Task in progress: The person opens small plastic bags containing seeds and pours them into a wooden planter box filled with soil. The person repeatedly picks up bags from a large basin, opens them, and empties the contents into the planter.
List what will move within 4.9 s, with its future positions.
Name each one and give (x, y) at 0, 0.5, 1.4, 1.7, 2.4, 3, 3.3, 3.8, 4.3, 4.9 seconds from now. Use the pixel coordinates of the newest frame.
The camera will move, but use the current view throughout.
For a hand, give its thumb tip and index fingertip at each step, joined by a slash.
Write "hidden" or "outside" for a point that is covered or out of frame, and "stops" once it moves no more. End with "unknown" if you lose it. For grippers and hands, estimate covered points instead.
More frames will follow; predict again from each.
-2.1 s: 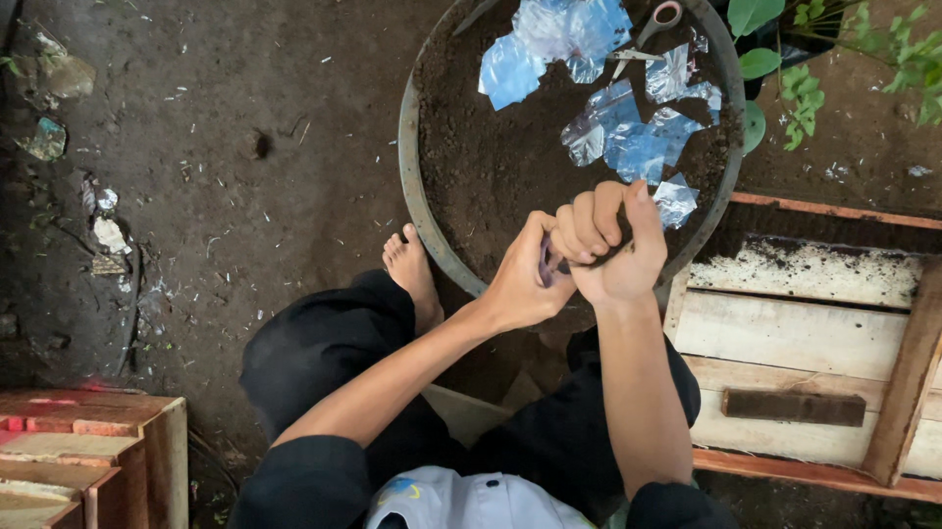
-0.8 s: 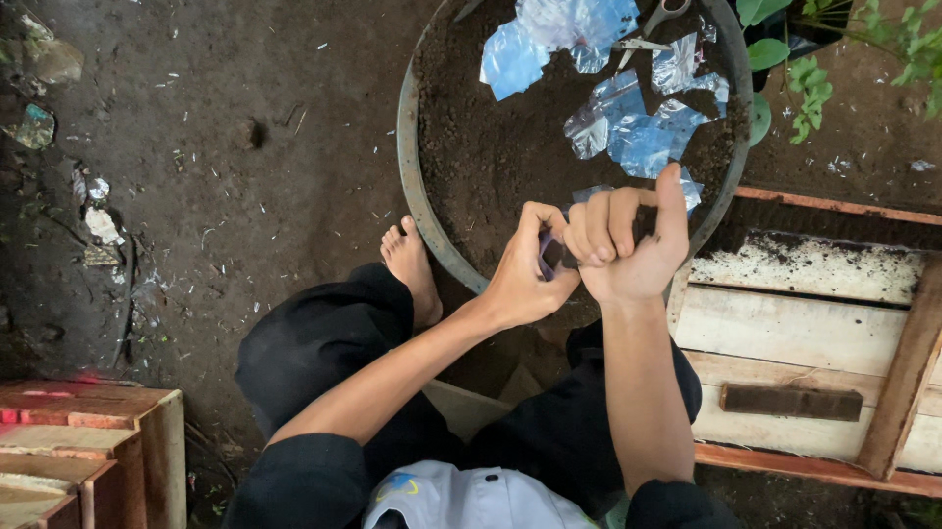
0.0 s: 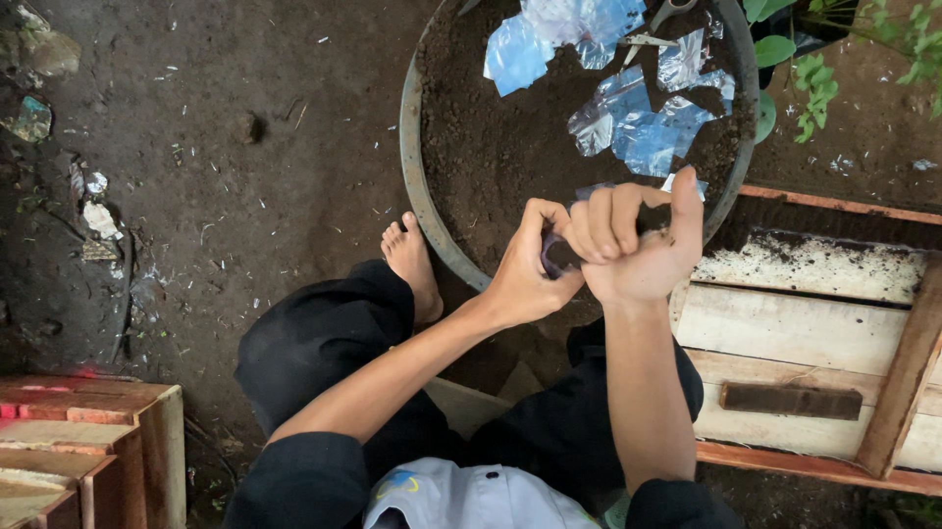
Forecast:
small clear plastic bag: (558, 254) (557, 251) (557, 245) (570, 236) (593, 236) (536, 209) (522, 205) (500, 195) (526, 209) (565, 205)
left hand: (576, 267)/(566, 231) (583, 265)/(566, 226) (581, 257)/(561, 209) (586, 252)/(562, 199) (583, 262)/(577, 196) (522, 199)/(551, 189) (466, 172)/(524, 180) (443, 162)/(494, 173) (464, 175)/(518, 185) (494, 181)/(555, 189)
right hand: (696, 173)/(633, 248) (703, 190)/(635, 251) (597, 222)/(585, 198) (545, 257)/(565, 220) (598, 243)/(604, 219) (627, 189)/(627, 161) (513, 240)/(511, 209) (538, 208)/(529, 198) (557, 214)/(557, 186) (548, 207)/(569, 197)

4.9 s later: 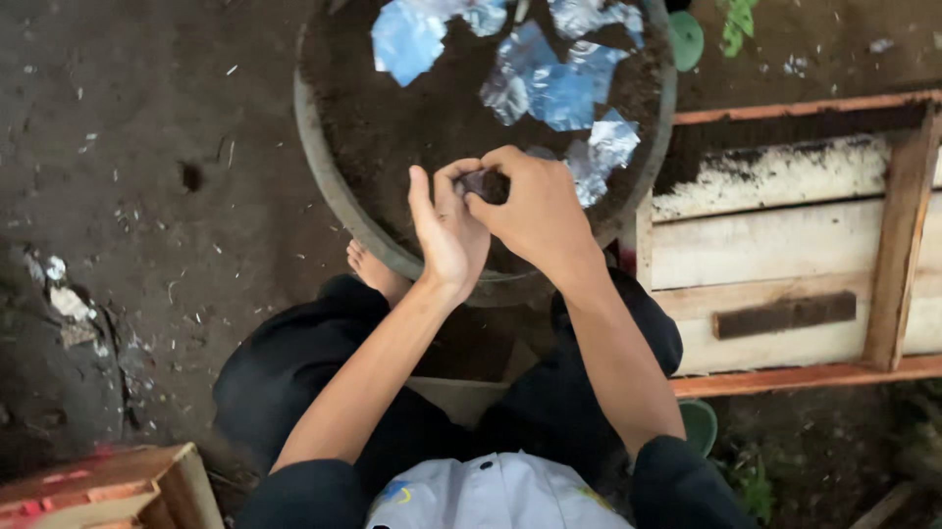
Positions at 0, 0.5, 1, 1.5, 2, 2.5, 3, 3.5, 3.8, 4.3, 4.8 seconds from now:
small clear plastic bag: (487, 185) (750, 169) (705, 166) (702, 168) (702, 168) (705, 162) (698, 161) hidden hidden hidden hidden
small clear plastic bag: (514, 76) (514, 76) (514, 76) (514, 76) (514, 76) (514, 76) (514, 76) (514, 76) (498, 84) (499, 100) (523, 82)
left hand: (407, 179)/(472, 171) (448, 182)/(473, 153) (476, 181)/(484, 148) (472, 184)/(484, 149) (473, 183)/(489, 147) (473, 186)/(483, 146) (525, 187)/(494, 212) (372, 143)/(364, 56) (408, 90)/(370, 38) (496, 80)/(498, 107) (514, 52)/(517, 83)
right hand: (462, 193)/(484, 177) (732, 179)/(738, 171) (697, 177)/(701, 164) (730, 159)/(712, 163) (728, 152)/(718, 164) (737, 137)/(720, 163) (727, 150)/(742, 149) (510, 95)/(533, 74) (498, 85)/(506, 96) (504, 93)/(500, 103) (558, 115)/(575, 61)

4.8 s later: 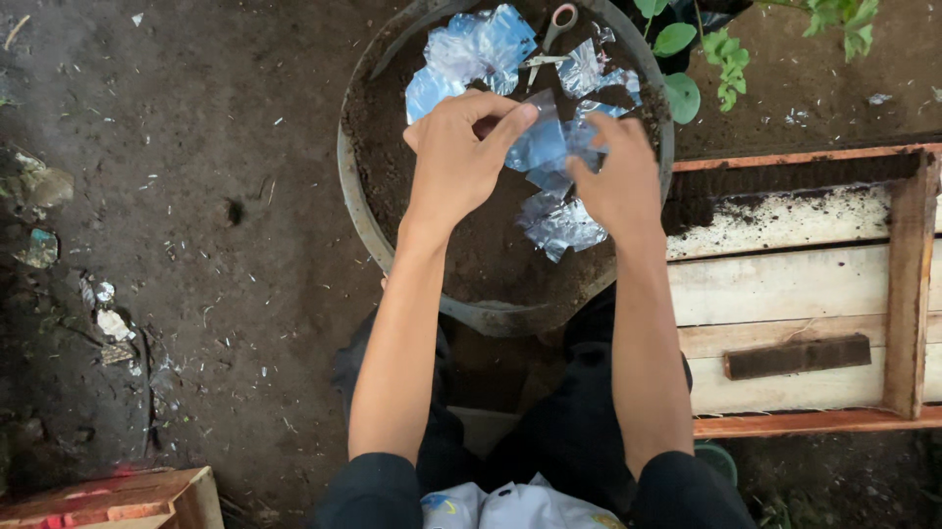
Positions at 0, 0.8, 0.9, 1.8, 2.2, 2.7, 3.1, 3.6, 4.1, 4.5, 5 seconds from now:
small clear plastic bag: (537, 134) (570, 140) (571, 135) (559, 145) (557, 149) (551, 153) (551, 165) (517, 156) (470, 131) (497, 175) (522, 235)
left hand: (530, 110)/(532, 135) (574, 115)/(576, 132) (568, 106)/(570, 125) (569, 116)/(570, 133) (571, 122)/(577, 126) (568, 126)/(570, 140) (528, 173)/(557, 123) (500, 163)/(512, 144) (497, 137)/(486, 119) (514, 185)/(508, 158) (531, 252)/(524, 230)
right hand: (569, 160)/(584, 115) (603, 114)/(571, 130) (660, 119)/(608, 95) (650, 134)/(604, 105) (615, 135)/(589, 141) (634, 138)/(559, 138) (621, 144)/(550, 147) (601, 147)/(525, 149) (465, 245)/(461, 213) (490, 199)/(498, 216) (605, 143)/(587, 201)

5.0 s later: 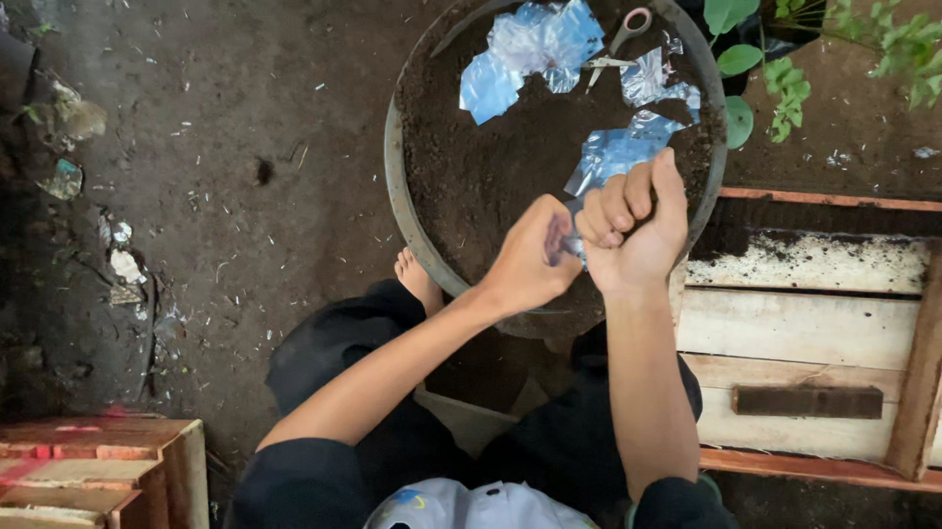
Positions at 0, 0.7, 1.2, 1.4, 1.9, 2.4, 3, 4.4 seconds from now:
small clear plastic bag: (562, 238) (567, 246) (573, 253) stops
left hand: (570, 256)/(566, 233) (576, 261)/(572, 238) (578, 272)/(575, 246) (579, 273)/(576, 245) (582, 275)/(579, 251) (582, 272)/(579, 249) (585, 272)/(583, 248) (590, 271)/(590, 241)
right hand: (672, 156)/(643, 213) (679, 162)/(634, 219) (679, 167)/(646, 236) (682, 167)/(652, 238) (679, 168)/(641, 238) (675, 177)/(651, 251) (676, 172)/(641, 239) (716, 185)/(643, 242)

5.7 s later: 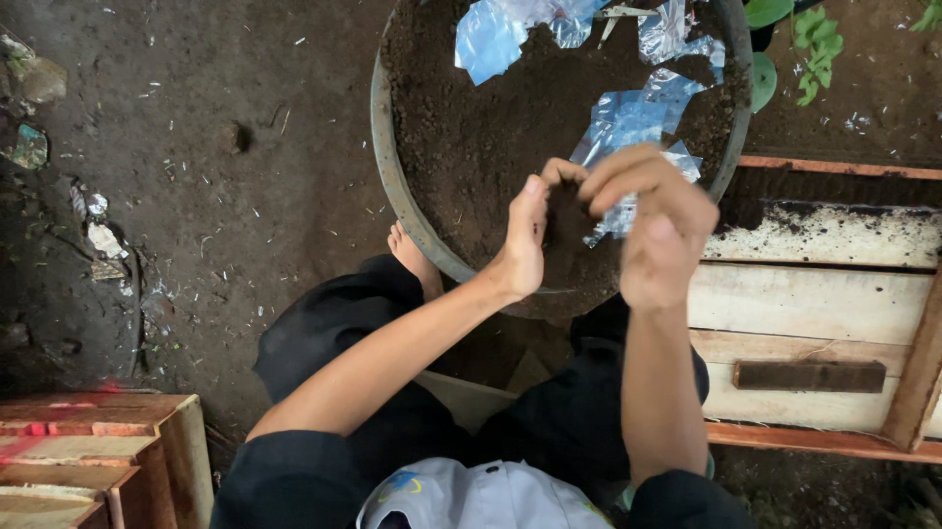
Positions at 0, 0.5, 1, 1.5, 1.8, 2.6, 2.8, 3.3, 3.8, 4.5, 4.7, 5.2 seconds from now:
small clear plastic bag: (567, 210) (569, 187) (586, 189) (679, 189) (811, 225) (771, 216) (758, 217) (771, 213) hidden hidden hidden hidden
small bluish clear plastic bag: (617, 125) (617, 125) (617, 125) (617, 125) (617, 125) (617, 125) (617, 125) (617, 125) (617, 125) (627, 126) (619, 152) (626, 137)
left hand: (535, 179)/(596, 187) (498, 152)/(573, 145) (512, 166)/(591, 156) (538, 166)/(546, 125) (574, 171)/(561, 116) (598, 181)/(585, 103) (580, 168)/(562, 84) (463, 31)/outside (536, 55)/(484, 22) (639, 87)/(613, 63) (635, 127)/(630, 127) (647, 94)/(642, 99)
right hand: (660, 210)/(595, 198) (544, 209)/(576, 169) (562, 198)/(587, 175) (662, 202)/(669, 190) (783, 227)/(800, 219) (789, 217)/(773, 205) (782, 218)/(765, 207) (800, 206)/(776, 236) (639, 122)/(634, 83) (647, 122)/(650, 103) (610, 160)/(621, 142) (684, 118)/(651, 105)

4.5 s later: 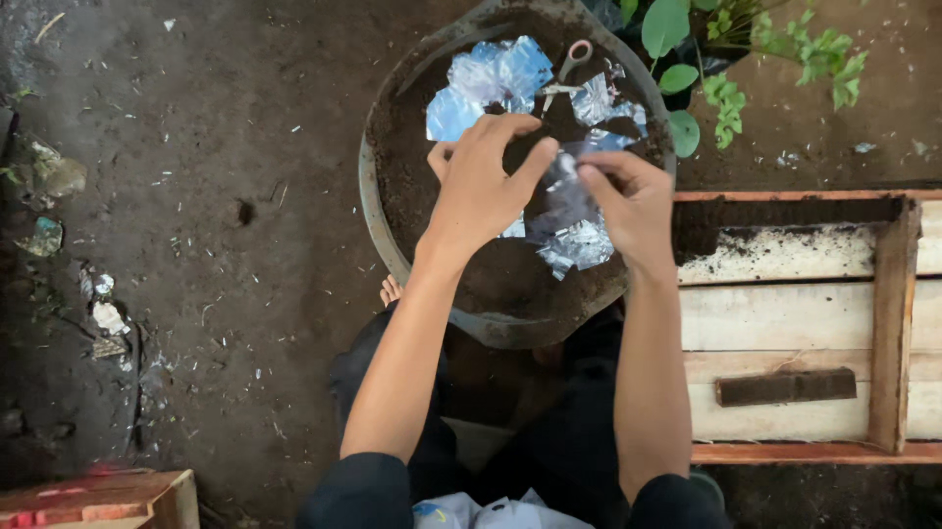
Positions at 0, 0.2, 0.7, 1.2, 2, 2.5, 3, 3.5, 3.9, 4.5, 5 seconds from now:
small bluish clear plastic bag: (567, 172) (561, 192) (564, 180) (581, 190) (578, 189) (577, 190) (575, 188) (582, 182) (584, 165) (580, 169) (582, 177)
left hand: (559, 140)/(542, 125) (565, 170)/(563, 170) (568, 145)/(566, 149) (596, 155)/(599, 167) (599, 149)/(597, 161) (591, 151)/(595, 159) (591, 151)/(586, 159) (616, 175)/(602, 160) (598, 160)/(594, 163) (607, 168)/(599, 170) (609, 172)/(603, 173)
right hand: (579, 167)/(578, 153) (553, 198)/(560, 183) (605, 161)/(581, 154) (581, 174)/(572, 215) (686, 181)/(635, 148) (650, 180)/(626, 144) (620, 184)/(626, 146) (606, 175)/(604, 177) (699, 186)/(648, 155) (673, 184)/(633, 155) (666, 192)/(632, 150)

